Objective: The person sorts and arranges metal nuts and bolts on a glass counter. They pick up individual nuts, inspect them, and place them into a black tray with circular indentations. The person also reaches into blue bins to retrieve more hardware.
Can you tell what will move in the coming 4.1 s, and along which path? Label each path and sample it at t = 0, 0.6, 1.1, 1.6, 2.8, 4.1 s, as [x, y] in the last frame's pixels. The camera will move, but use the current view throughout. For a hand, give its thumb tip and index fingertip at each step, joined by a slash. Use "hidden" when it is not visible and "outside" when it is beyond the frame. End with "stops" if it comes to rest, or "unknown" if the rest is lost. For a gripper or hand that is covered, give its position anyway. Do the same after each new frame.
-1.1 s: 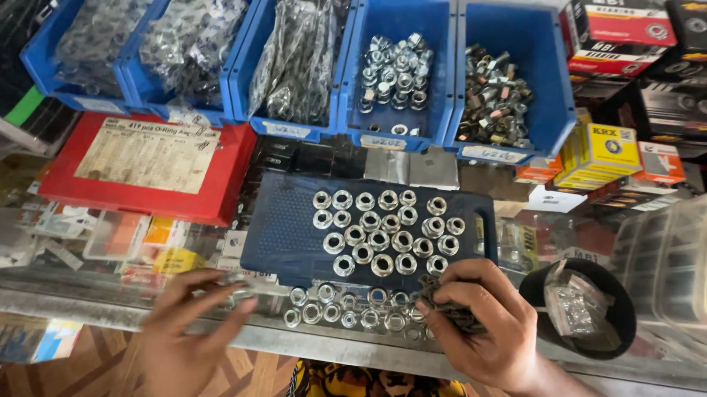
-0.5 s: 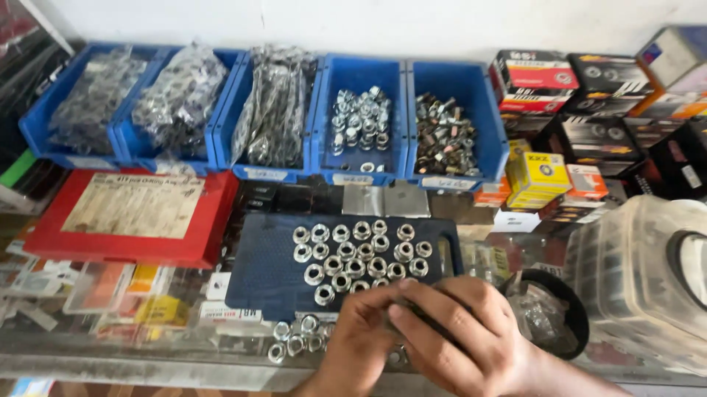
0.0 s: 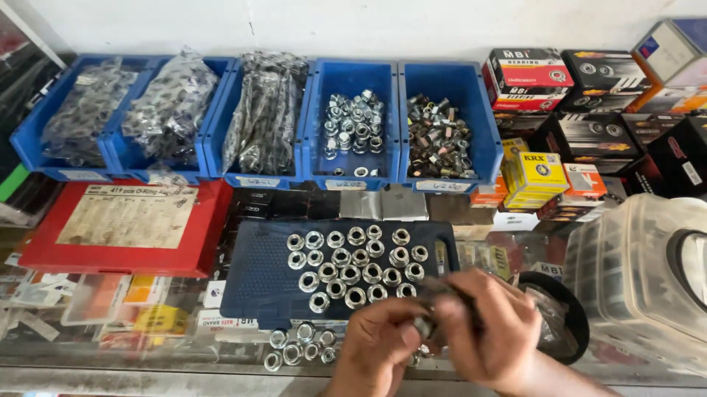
dark dirty rag: [451, 302] [454, 337] [457, 312] [434, 315] [452, 280] [441, 305]
silver flange nut: [422, 326] [415, 286] [416, 271] [362, 110] hidden hidden
left hand: [413, 337]/[425, 319] [411, 294]/[420, 279] [416, 284]/[418, 261] [371, 116]/[364, 106] [418, 278]/[423, 241] [354, 83]/[356, 66]
right hand: [447, 287]/[448, 279] [425, 342]/[462, 318] [414, 302]/[444, 283] [402, 312]/[430, 299] [441, 288]/[445, 252] [414, 300]/[417, 287]

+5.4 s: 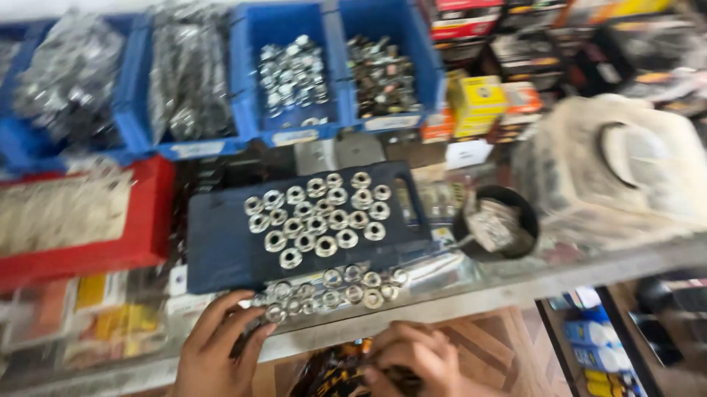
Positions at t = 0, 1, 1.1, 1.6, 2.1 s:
dark dirty rag: [400, 378] [324, 396] [322, 395] outside outside
silver flange nut: [257, 300] [193, 377] [172, 372] outside hidden
left hand: [271, 328]/[262, 309] [247, 340]/[238, 324] [233, 333]/[225, 320] [227, 374]/[244, 385] outside
right hand: [362, 360]/[385, 354] [317, 372]/[319, 372] [327, 367]/[320, 370] outside outside

